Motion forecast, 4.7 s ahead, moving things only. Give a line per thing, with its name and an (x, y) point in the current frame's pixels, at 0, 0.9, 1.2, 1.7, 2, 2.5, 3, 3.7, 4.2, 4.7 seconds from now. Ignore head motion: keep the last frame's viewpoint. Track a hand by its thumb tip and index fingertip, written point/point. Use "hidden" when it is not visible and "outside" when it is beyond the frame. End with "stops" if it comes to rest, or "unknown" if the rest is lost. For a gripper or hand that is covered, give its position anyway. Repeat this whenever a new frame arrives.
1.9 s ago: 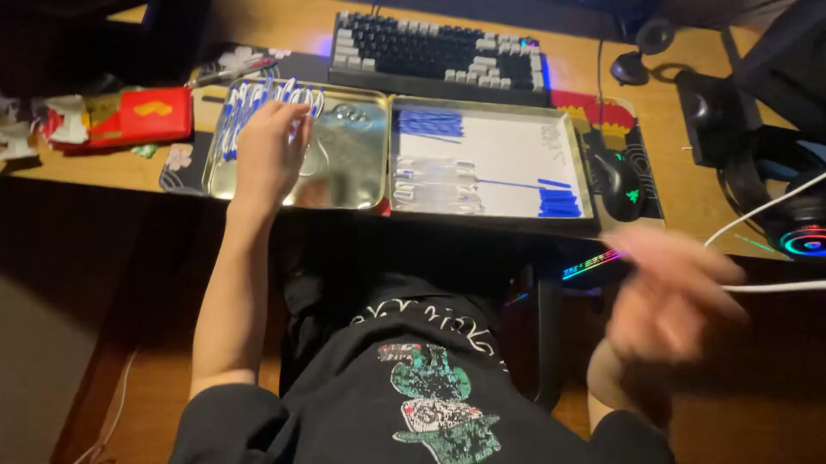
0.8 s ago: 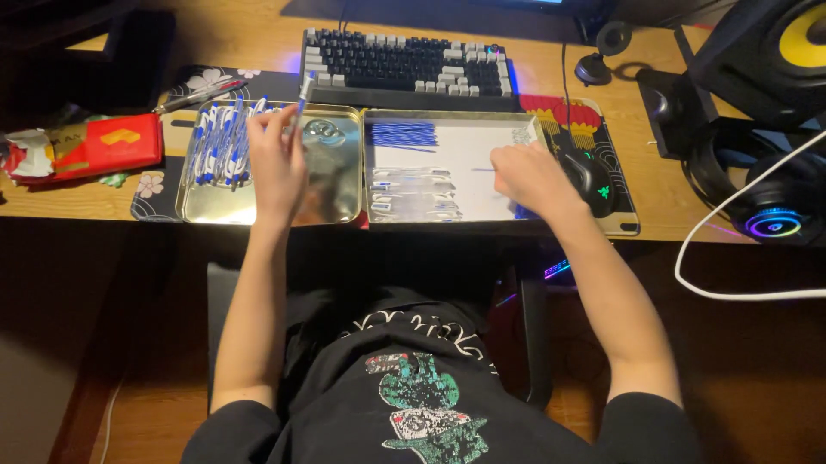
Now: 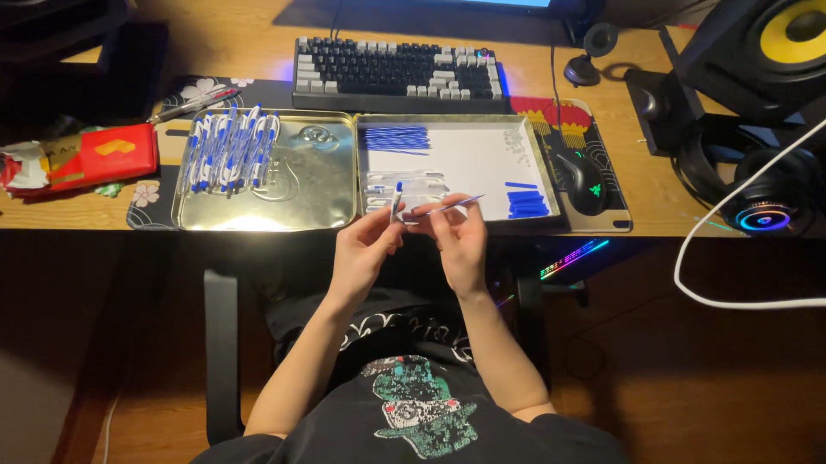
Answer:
thin blue ink refill: (447, 206) (424, 249) (428, 249) (452, 229) (452, 216) (456, 226) (529, 185) hidden hidden (531, 147)
clear pen with white clip: (395, 211) (383, 212) (381, 210) (398, 228) (405, 230) (414, 235) (431, 241) (427, 249) (436, 218) (485, 150)
blue pen plunger: hidden hidden hidden hidden hidden (424, 225) (467, 212) (518, 196) stops
left hand: (402, 223)/(401, 203) (383, 215)/(381, 204) (379, 212)/(375, 201) (395, 220)/(390, 206) (408, 229)/(407, 216) (420, 240)/(416, 232) (430, 252)/(436, 240) (425, 249)/(426, 220) (392, 221)/(396, 205) (422, 238)/(428, 234)
right hand: (442, 208)/(447, 202) (407, 243)/(400, 231) (405, 240)/(397, 230) (419, 225)/(412, 221) (425, 219)/(423, 210) (418, 227)/(417, 216) (508, 188)/(502, 183) (509, 201)/(510, 209) (467, 229)/(460, 213) (475, 160)/(471, 144)

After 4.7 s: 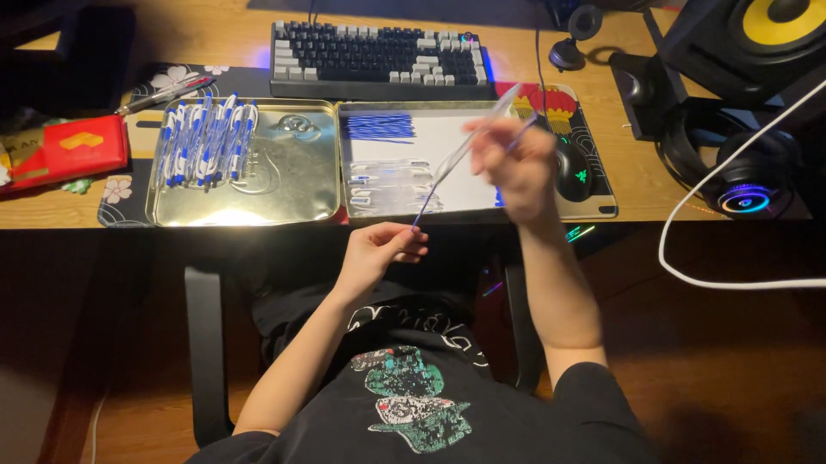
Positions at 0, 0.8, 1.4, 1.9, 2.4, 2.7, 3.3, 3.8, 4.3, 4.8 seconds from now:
thin blue ink refill: (519, 134) (479, 136) (455, 137) (503, 112) (494, 97) hidden hidden hidden (445, 117) (463, 143)
clear pen with white clip: (472, 138) (395, 186) hidden hidden hidden hidden hidden hidden hidden hidden
thin blue ink refill: (427, 201) (430, 223) (412, 191) (417, 186) (415, 185) (405, 179) (374, 140) (368, 137) (379, 136) (379, 136)
clear pen with white clip: hidden hidden hidden hidden hidden hidden hidden hidden (237, 134) (264, 134)
clear pen with white clip: hidden hidden hidden hidden hidden hidden hidden hidden (250, 130) (272, 145)
left hand: (410, 230)/(417, 226) (419, 248)/(425, 246) (403, 224)/(408, 221) (403, 224)/(407, 221) (402, 224)/(407, 220) (398, 220)/(404, 219) (402, 223)/(414, 218) (373, 213)/(389, 213) (260, 171)/(245, 168) (251, 170)/(237, 170)
right hand: (463, 149)/(458, 132) (406, 193)/(409, 184) (423, 157)/(423, 142) (509, 124)/(507, 125) (503, 117)/(505, 117) (455, 121)/(449, 121) (392, 138)/(395, 137) (391, 132)/(396, 134) (433, 134)/(432, 129) (437, 153)/(433, 146)

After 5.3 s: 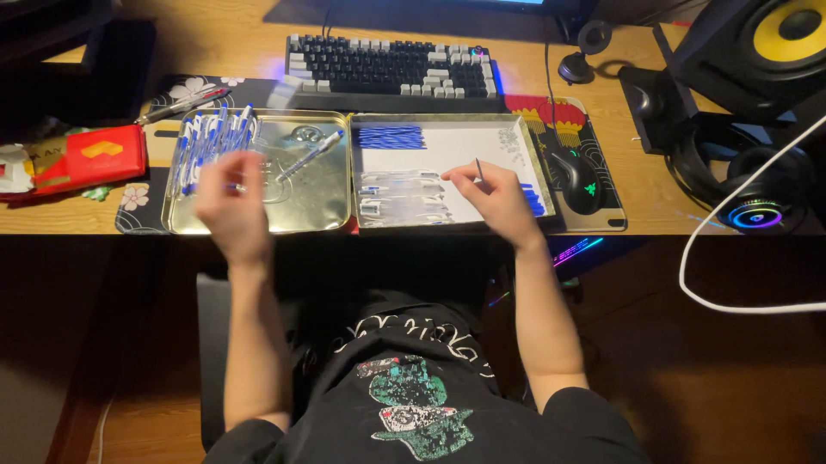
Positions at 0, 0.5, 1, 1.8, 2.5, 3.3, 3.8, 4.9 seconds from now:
thin blue ink refill: (480, 173) (471, 213) (454, 219) (425, 252) (427, 253) (489, 252) (529, 251) hidden
clear pen with white clip: (268, 119) (431, 230) (394, 235) (379, 218) (385, 224) (422, 243) (438, 248) (412, 246)
blue pen plunger: hidden hidden hidden hidden hidden (427, 233) (480, 233) (515, 194)
left hand: (252, 160)/(247, 162) (407, 238)/(419, 229) (391, 223)/(402, 223) (372, 214)/(374, 205) (378, 221)/(376, 211) (425, 254)/(423, 244) (430, 256)/(436, 251) (414, 247)/(416, 225)
right hand: (450, 178)/(444, 175) (443, 217)/(437, 210) (446, 209)/(424, 195) (399, 238)/(390, 228) (403, 242)/(392, 228) (432, 230)/(424, 217) (489, 227)/(477, 220) (511, 203)/(508, 196)

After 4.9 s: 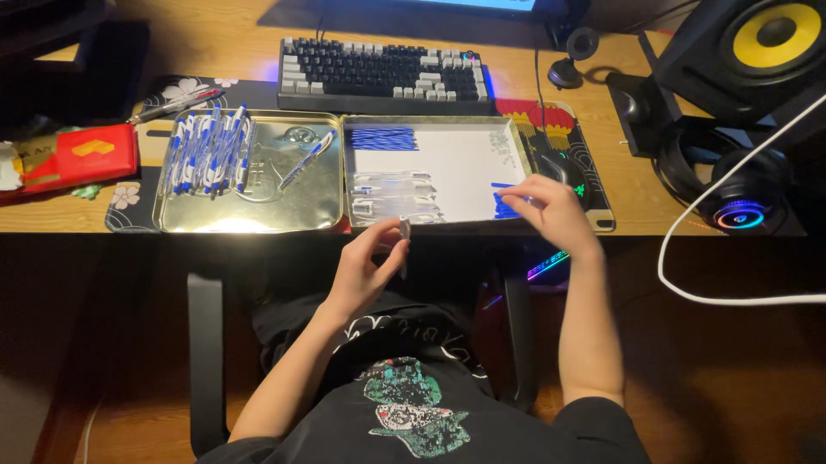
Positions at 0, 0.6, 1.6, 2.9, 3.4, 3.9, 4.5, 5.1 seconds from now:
thin blue ink refill: hidden hidden (531, 172) hidden hidden (504, 124) (555, 108) hidden
clear pen with white clip: (404, 245) (412, 230) (469, 157) (390, 182) stops
thin blue ink refill: hidden hidden (428, 221) (411, 212) stops
left hand: (406, 246)/(408, 224) (386, 232)/(389, 220) (419, 255)/(432, 246) (412, 248)/(427, 242) stops
right hand: (501, 203)/(498, 196) (440, 242)/(434, 231) (470, 160)/(460, 148) (403, 189)/(398, 182) (429, 165)/(424, 161) (502, 129)/(502, 130) (550, 122)/(548, 118) (549, 157)/(555, 152)

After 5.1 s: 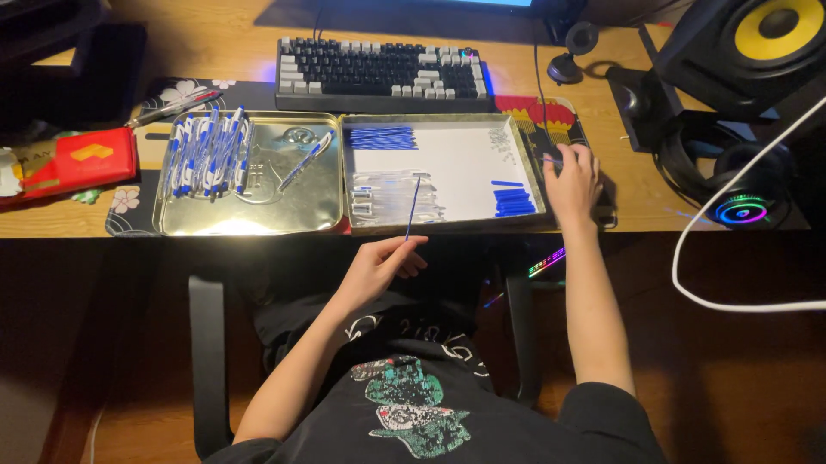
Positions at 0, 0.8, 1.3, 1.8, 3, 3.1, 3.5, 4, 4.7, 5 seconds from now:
thin blue ink refill: (413, 209) (414, 209) (417, 206) (435, 221) (389, 147) (391, 147) hidden hidden (382, 149) (382, 149)
black computer mouse: (565, 174) (580, 163) (565, 164) (546, 155) (559, 162) (558, 161) (546, 159) (548, 162) stops
left hand: (412, 244)/(427, 240) (413, 245)/(427, 240) (414, 247)/(427, 241) (417, 256)/(428, 242) (368, 147)/(368, 147) (370, 145)/(372, 148) (384, 147)/(389, 150) (381, 139)/(385, 142) (307, 174)/(292, 171) (296, 166)/(291, 167)
right hand: (551, 155)/(557, 149) (563, 147)/(571, 142) (552, 145)/(559, 135) (528, 146)/(531, 134) (541, 151)/(551, 136) (542, 151)/(552, 137) (529, 154)/(532, 136) (530, 156)/(531, 140) (532, 157)/(538, 139) (534, 157)/(542, 140)

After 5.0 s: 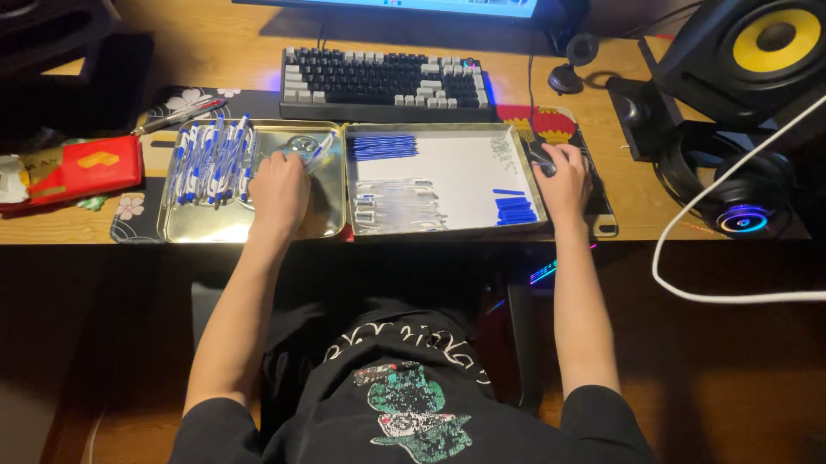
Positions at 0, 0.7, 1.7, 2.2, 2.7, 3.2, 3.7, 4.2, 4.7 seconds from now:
thin blue ink refill: hidden hidden (459, 240) (473, 222) (499, 215) (525, 208) (509, 186) (499, 173) hidden
clear pen with white clip: (310, 159) (354, 160) (411, 210) (413, 222) (422, 229) (439, 238) (353, 225) (363, 228) (361, 232)
blue pen plunger: hidden hidden hidden hidden (430, 222) (471, 213) (494, 192) (510, 177) (508, 188)
left hand: (299, 174)/(293, 176) (352, 181)/(359, 164) (411, 205)/(409, 187) (420, 223)/(416, 206) (423, 241)/(419, 226) (433, 249)/(437, 236) (360, 222)/(363, 210) (364, 224)/(368, 211) (360, 223)/(357, 199)
right hand: (535, 165)/(542, 148) (546, 161)/(557, 150) (427, 222)/(425, 213) (436, 218)/(431, 216) (428, 224)/(419, 213) (474, 209)/(468, 206) (523, 167)/(523, 158) (503, 181)/(500, 177) (552, 151)/(556, 142)

